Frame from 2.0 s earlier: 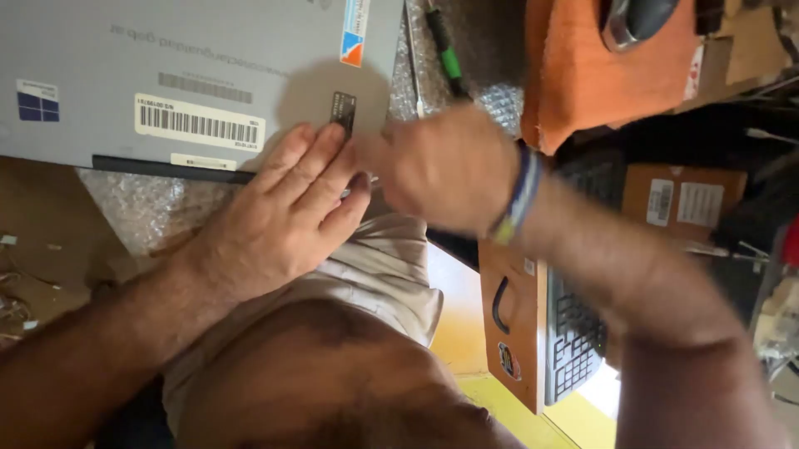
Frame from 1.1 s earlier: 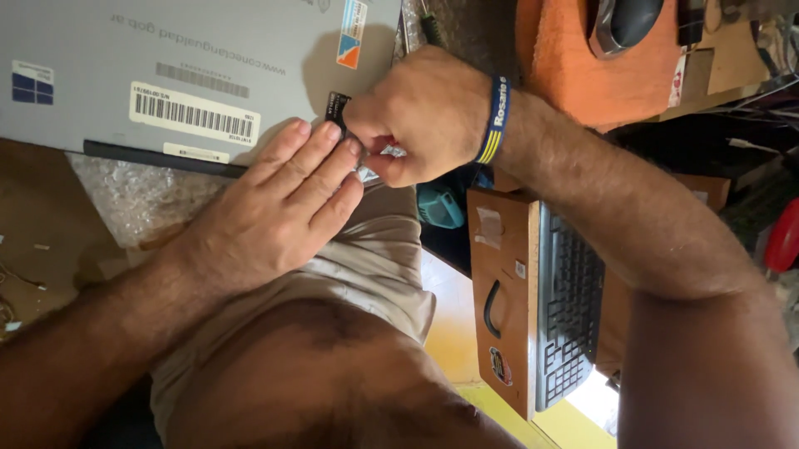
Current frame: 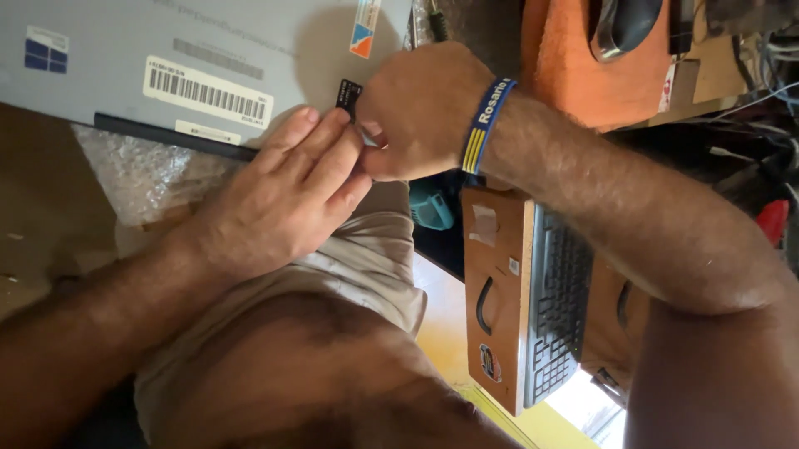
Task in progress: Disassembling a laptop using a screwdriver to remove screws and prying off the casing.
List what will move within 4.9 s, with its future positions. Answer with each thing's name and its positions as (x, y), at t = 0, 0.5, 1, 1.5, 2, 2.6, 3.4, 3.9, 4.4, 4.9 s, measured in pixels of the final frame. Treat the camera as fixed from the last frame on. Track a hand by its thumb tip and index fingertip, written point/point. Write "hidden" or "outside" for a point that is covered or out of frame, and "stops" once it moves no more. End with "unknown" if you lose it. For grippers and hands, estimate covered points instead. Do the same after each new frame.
small red-handled screwdriver: hidden hidden (396, 141) (381, 148) (366, 155) hidden hidden hidden hidden hidden
left hand: (357, 183)/(367, 160) (350, 173)/(366, 157) (351, 172)/(369, 162) (356, 177)/(371, 161) (366, 171)/(360, 154) (349, 154)/(351, 163) (346, 152)/(352, 153) (346, 157)/(355, 155) (351, 167)/(363, 159) (337, 179)/(335, 147)
right hand: (371, 151)/(416, 145) (382, 153)/(407, 142) (388, 149)/(399, 146) (357, 141)/(389, 145) (351, 184)/(379, 139) (367, 157)/(400, 149) (359, 165)/(400, 153) (360, 162)/(402, 168) (356, 129)/(382, 121) (376, 119)/(399, 110)

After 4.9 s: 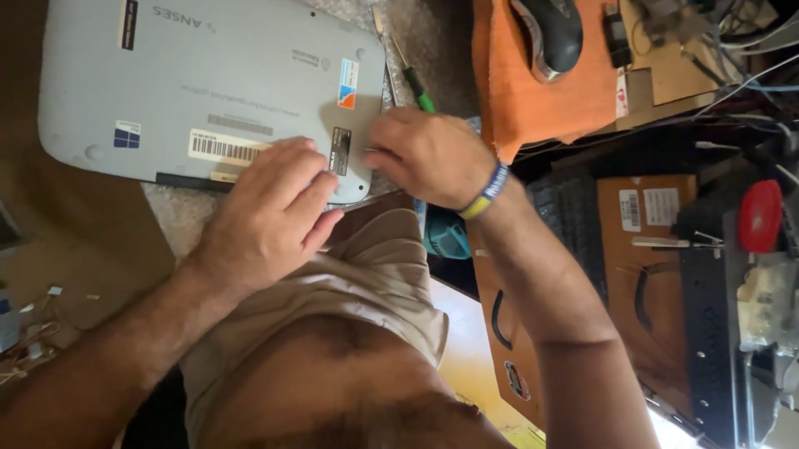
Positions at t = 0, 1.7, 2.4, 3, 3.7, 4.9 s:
gray laptop: (215, 77) hidden (228, 111) (241, 134) (237, 133) (231, 131)
small red-handled screwdriver: hidden (464, 217) (404, 208) (385, 179) (376, 194) (351, 211)
right hand: (364, 159)/(383, 150) (465, 224)/(467, 215) (403, 218)/(406, 197) (392, 187)/(391, 172) (377, 203)/(378, 187) (361, 220)/(358, 206)

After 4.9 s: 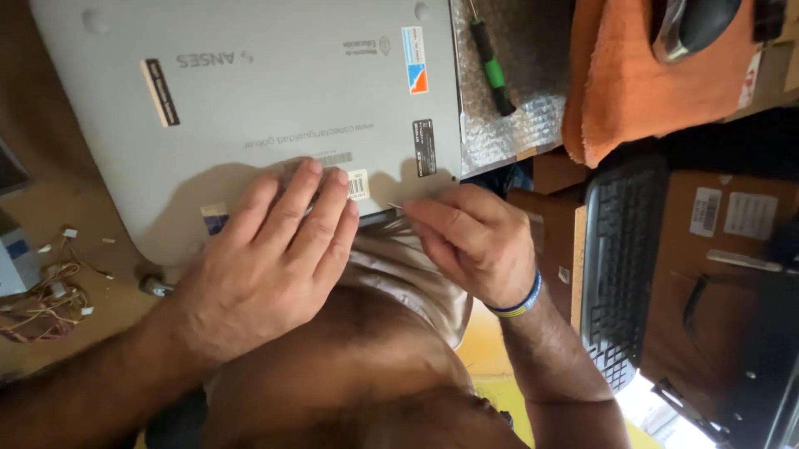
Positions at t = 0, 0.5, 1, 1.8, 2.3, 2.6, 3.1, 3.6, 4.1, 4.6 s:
gray laptop: (262, 106) (237, 89) (225, 88) stops
small red-handled screwdriver: (402, 208) (354, 205) (334, 205) (319, 214) (320, 194) (325, 188) (334, 193) (329, 193) (331, 189) (335, 185)
left hand: (340, 237)/(351, 206) (250, 199)/(283, 195) (263, 223)/(273, 217) (298, 228)/(293, 222) (306, 216)/(294, 216) (304, 192)/(288, 205) (296, 208)/(298, 223) (326, 212)/(300, 214) (326, 210)/(303, 218) (333, 215)/(305, 210)
right hand: (413, 219)/(411, 205) (380, 216)/(364, 203) (366, 208)/(341, 207) (348, 208)/(339, 223) (334, 189)/(319, 192) (336, 186)/(321, 189) (353, 180)/(339, 191) (331, 177)/(331, 199) (346, 177)/(339, 188) (340, 180)/(342, 189)

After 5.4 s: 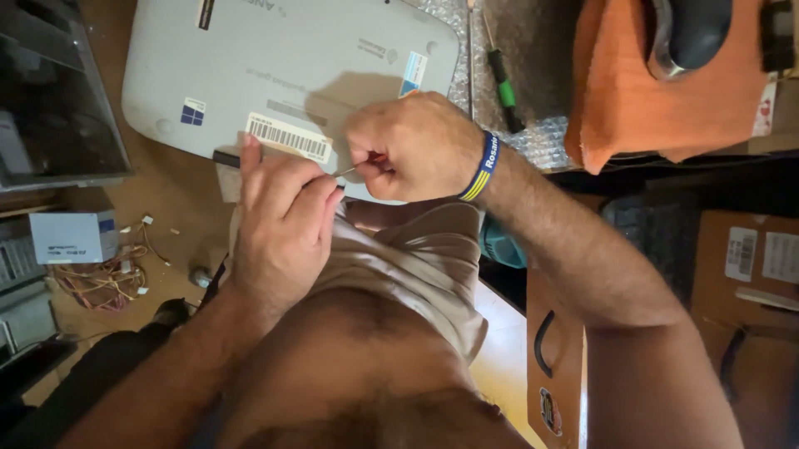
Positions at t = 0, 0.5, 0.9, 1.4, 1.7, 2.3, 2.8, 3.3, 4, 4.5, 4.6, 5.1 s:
small red-handled screwdriver: (361, 166) (354, 165) (349, 164) (343, 168) (340, 171) (334, 177) (350, 172) (361, 162) (377, 142) stops
left hand: (339, 183)/(330, 185) (334, 183)/(322, 180) (325, 177)/(324, 189) (323, 179)/(311, 197) (318, 179)/(303, 197) (340, 189)/(309, 189) (332, 177)/(328, 175) (314, 179)/(325, 184) (314, 178)/(320, 186) (338, 186)/(330, 171) (341, 183)/(329, 176) (335, 185)/(320, 185)
right hand: (377, 164)/(372, 165) (356, 177)/(365, 185) (350, 161)/(360, 170) (340, 163)/(373, 175) (337, 168)/(360, 180) (317, 192)/(347, 169) (356, 173)/(360, 162) (361, 159)/(374, 165) (377, 139)/(387, 149) stops

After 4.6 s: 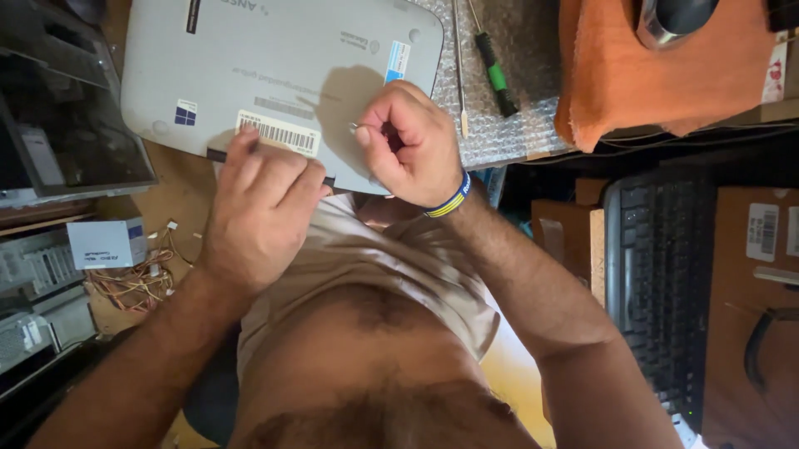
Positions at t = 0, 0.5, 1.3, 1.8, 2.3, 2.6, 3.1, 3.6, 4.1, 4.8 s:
small red-handled screwdriver: (363, 128) (360, 128) (354, 155) (326, 169) (313, 173) (330, 155) (308, 175) (334, 145) stops
left hand: (330, 176)/(317, 170) (326, 179)/(311, 179) (324, 189)/(310, 175) (287, 169)/(294, 182) (277, 170)/(290, 176) (284, 172)/(289, 185) (272, 178)/(290, 184) (275, 174)/(288, 181) (282, 173)/(294, 182) (291, 177)/(301, 181)
right hand: (362, 126)/(372, 134) (361, 126)/(373, 138) (356, 159)/(353, 144) (345, 172)/(332, 167) (342, 179)/(337, 196) (335, 154)/(335, 166) (313, 179)/(326, 196) (336, 151)/(325, 159) (337, 149)/(325, 157) (337, 159)/(337, 162)

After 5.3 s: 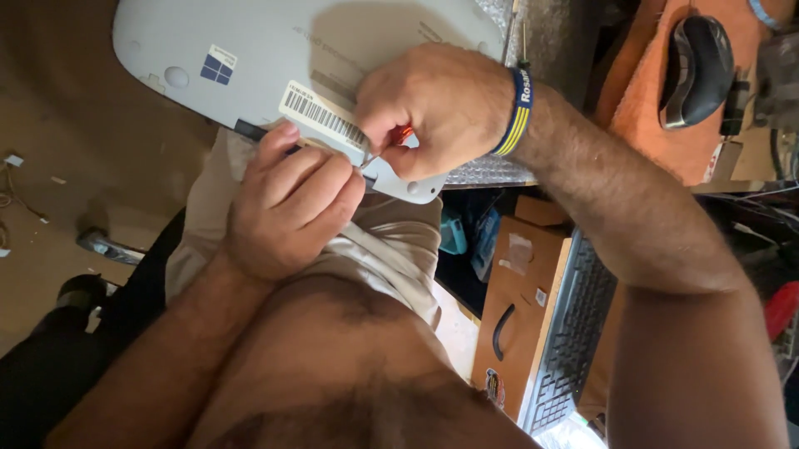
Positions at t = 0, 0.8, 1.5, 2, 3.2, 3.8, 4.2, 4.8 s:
small red-handled screwdriver: (388, 143) (394, 133) (385, 181) (385, 170) (381, 169) (378, 168) (382, 167) hidden
left hand: (348, 169)/(355, 179) (355, 178)/(363, 176) (334, 184)/(368, 127) (344, 170)/(367, 124) (358, 135)/(351, 144) (358, 146)/(356, 158) (362, 141)/(350, 170) (375, 156)/(339, 165)
right hand: (396, 157)/(395, 156) (385, 129)/(388, 142) (414, 188)/(397, 182) (420, 171)/(401, 176) (402, 183)/(392, 179) (406, 179)/(386, 170) (405, 174)/(389, 169) (383, 154)/(383, 157)

